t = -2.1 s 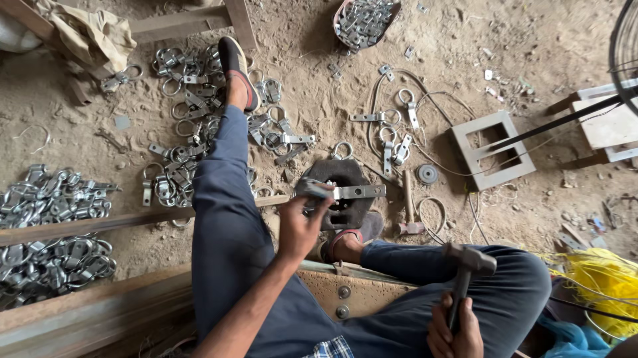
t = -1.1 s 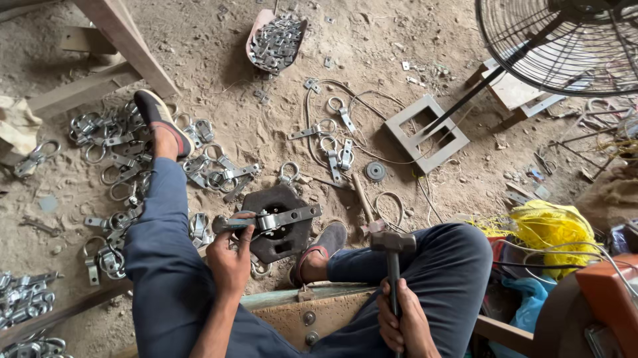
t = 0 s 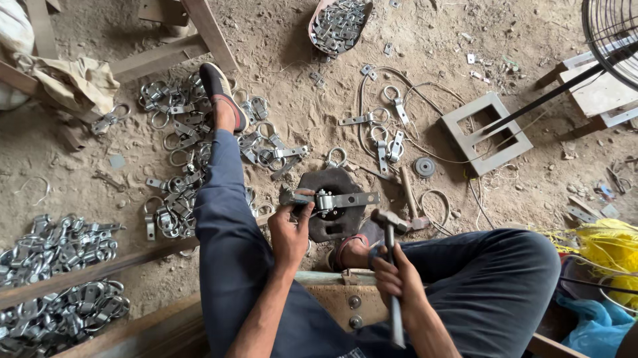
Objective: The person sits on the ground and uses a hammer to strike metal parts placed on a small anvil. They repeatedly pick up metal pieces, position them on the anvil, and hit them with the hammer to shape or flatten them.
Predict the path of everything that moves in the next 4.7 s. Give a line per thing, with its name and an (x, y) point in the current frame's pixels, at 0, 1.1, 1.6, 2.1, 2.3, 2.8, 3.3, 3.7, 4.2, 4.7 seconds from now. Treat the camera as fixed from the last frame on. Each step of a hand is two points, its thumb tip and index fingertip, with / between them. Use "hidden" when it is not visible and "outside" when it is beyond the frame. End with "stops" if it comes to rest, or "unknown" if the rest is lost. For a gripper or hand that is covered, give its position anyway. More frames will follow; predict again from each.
steel-handled hammer: (391, 245) (420, 251) (415, 254) (596, 237) (398, 214) (483, 281) (469, 270) (467, 268) (464, 267) (503, 226)
short steel punch: (296, 199) (336, 190) (351, 194) (364, 196) (359, 203) (341, 190) (342, 194) (344, 189) (349, 190) (359, 197)
metal strap with ring: (337, 201) (353, 195) (336, 198) (307, 202) (309, 203) (354, 198) (353, 197) (355, 195) (361, 193) (301, 207)
left hand: (312, 203)/(312, 197) (360, 200)/(354, 190) (365, 201)/(357, 194) (368, 204)/(361, 190) (367, 204)/(358, 188) (356, 197)/(352, 186) (357, 201)/(355, 189) (359, 197)/(354, 188) (360, 198)/(354, 190) (365, 203)/(356, 187)
right hand: (397, 240)/(383, 247) (428, 262)/(408, 271) (425, 264)/(403, 274) (499, 257)/(499, 248) (401, 248)/(407, 242) (495, 302)/(465, 303) (486, 287)/(454, 294) (481, 284)/(451, 293) (474, 282)/(449, 295) (471, 262)/(471, 266)

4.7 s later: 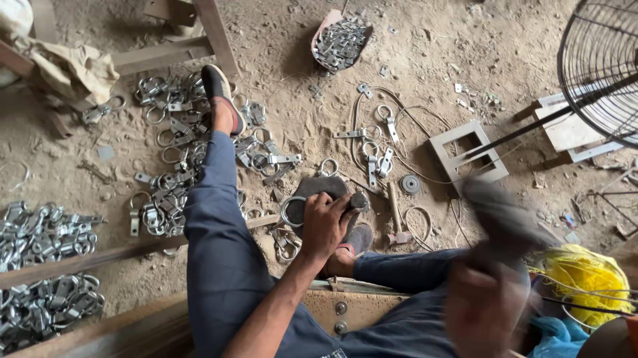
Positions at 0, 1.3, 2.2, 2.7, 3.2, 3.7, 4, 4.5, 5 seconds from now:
steel-handled hammer: (498, 239) (447, 287) (441, 282) (435, 237) (423, 212) (449, 283) (441, 278) (430, 273) (529, 285)
short steel punch: (355, 204) (339, 189) (343, 191) (359, 195) (359, 202) (331, 197) (336, 193) (347, 192) (356, 199)
metal strap with ring: (297, 210) (351, 196) (354, 197) (300, 205) (301, 205) (346, 196) (351, 195) (302, 200) (295, 206)
left hand: (360, 211)/(352, 194) (355, 197)/(348, 187) (358, 199)/(350, 189) (361, 202)/(354, 185) (355, 207)/(351, 191) (351, 204)/(345, 194) (352, 201)/(343, 190) (357, 199)/(349, 191) (353, 208)/(347, 190)
right hand: (468, 271)/(466, 275) (456, 303)/(431, 314) (448, 299)/(424, 310) (438, 268)/(437, 272) (428, 243)/(423, 250) (454, 302)/(432, 307) (447, 293)/(424, 302) (437, 293)/(417, 304) (444, 265)/(447, 252)

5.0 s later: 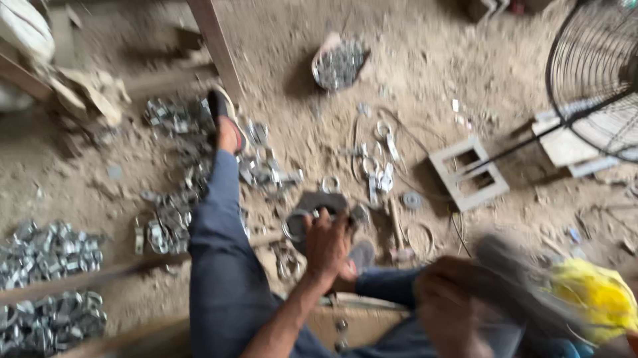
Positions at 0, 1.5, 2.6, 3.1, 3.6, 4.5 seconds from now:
steel-handled hammer: (518, 293) (422, 301) (401, 292) (433, 305) (421, 297) (404, 288)
short steel punch: (357, 217) (334, 208) (349, 217) (333, 208) (342, 204) (350, 208)
metal strap with ring: (300, 225) (346, 211) (307, 213) (345, 213) (308, 208) (305, 208)
left hand: (354, 226)/(348, 208) (353, 217)/(346, 206) (357, 224)/(352, 206) (349, 215)/(345, 205) (355, 213)/(348, 205) (354, 216)/(346, 201)
right hand: (439, 276)/(441, 264) (437, 328)/(422, 322) (405, 327)/(411, 312) (432, 334)/(432, 324) (430, 331)/(422, 322) (413, 339)/(418, 323)

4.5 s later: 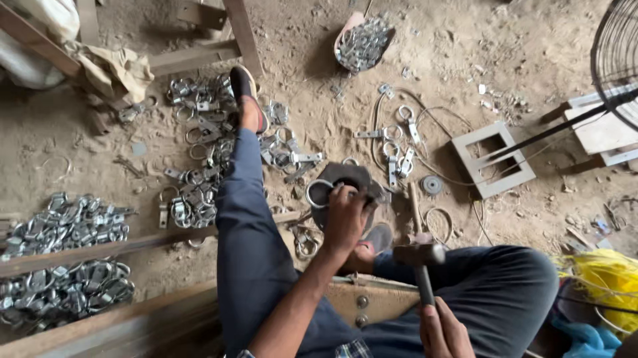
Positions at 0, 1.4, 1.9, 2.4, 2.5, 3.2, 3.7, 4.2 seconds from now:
steel-handled hammer: (423, 276) (600, 223) (446, 254) (447, 265) (441, 264) (437, 262) stops
short steel punch: (371, 195) (372, 192) (360, 189) (339, 121) (340, 137) (322, 134) (290, 182) (407, 189)
metal strap with ring: (325, 193) (323, 191) (335, 190) (348, 199) (348, 199) (348, 199) (348, 199) (344, 205)
left hand: (375, 203)/(367, 188) (376, 200)/(370, 187) (369, 199)/(361, 192) (342, 125)/(344, 139) (341, 136)/(340, 151) (323, 144)/(332, 135) (302, 209)/(292, 204) (400, 183)/(385, 184)
right hand: (431, 326)/(436, 311) (513, 261)/(507, 252) (450, 284)/(437, 277) (454, 283)/(435, 288) (447, 278)/(430, 284) (443, 274)/(425, 282) stops

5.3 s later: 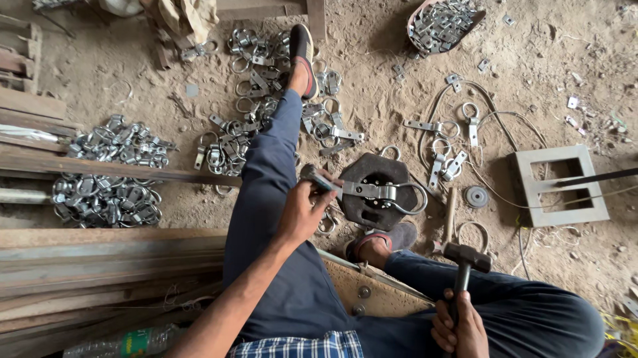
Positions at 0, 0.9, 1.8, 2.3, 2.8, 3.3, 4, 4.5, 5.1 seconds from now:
steel-handled hammer: (463, 277) (460, 278) (395, 229) (455, 303) (451, 293) (439, 285) (404, 227) (441, 286) (430, 279)
short steel punch: (318, 179) (347, 182) (350, 196) (324, 182) (330, 185) (355, 189) (362, 180) (325, 178) (347, 186)
left hand: (335, 191)/(334, 181) (356, 192)/(353, 182) (356, 180)/(358, 161) (337, 188)/(338, 182) (343, 194)/(340, 187) (353, 198)/(351, 185) (360, 201)/(362, 181) (337, 183)/(336, 177) (350, 193)/(347, 181)
right hand: (467, 293)/(446, 296) (462, 293)/(441, 297) (397, 229)/(402, 229) (441, 290)/(433, 290) (463, 312)/(434, 309) (442, 313)/(427, 309) (403, 259)/(418, 243) (446, 315)/(439, 308) (430, 307)/(423, 306)

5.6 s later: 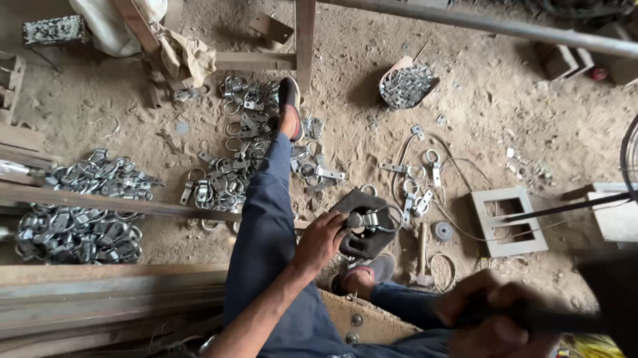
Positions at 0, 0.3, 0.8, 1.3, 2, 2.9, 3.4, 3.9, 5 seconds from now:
steel-handled hammer: (583, 313) (394, 272) (426, 317) (420, 316) (424, 307) (428, 308) (431, 305) (433, 306) (423, 301)
short steel punch: (352, 221) (352, 220) (322, 211) (337, 214) (325, 200) (315, 191) (325, 188) (343, 200) (357, 208)
metal strap with ring: (372, 219) (372, 217) (365, 218) (371, 219) (372, 227) (372, 221) (381, 223) stops
left hand: (348, 231)/(347, 218) (349, 232)/(353, 217) (335, 215)/(332, 212) (344, 222)/(342, 215) (332, 206)/(334, 200) (336, 208)/(321, 206) (331, 196)/(330, 199) (356, 205)/(353, 203) (366, 215)/(364, 210)
right hand: (402, 276)/(410, 261) (394, 326)/(408, 306) (425, 341)/(431, 336) (420, 340)/(419, 334) (419, 327)/(410, 337) (419, 325)/(412, 338) (423, 325)/(420, 342) (424, 324)/(419, 342) (422, 324)/(410, 337)

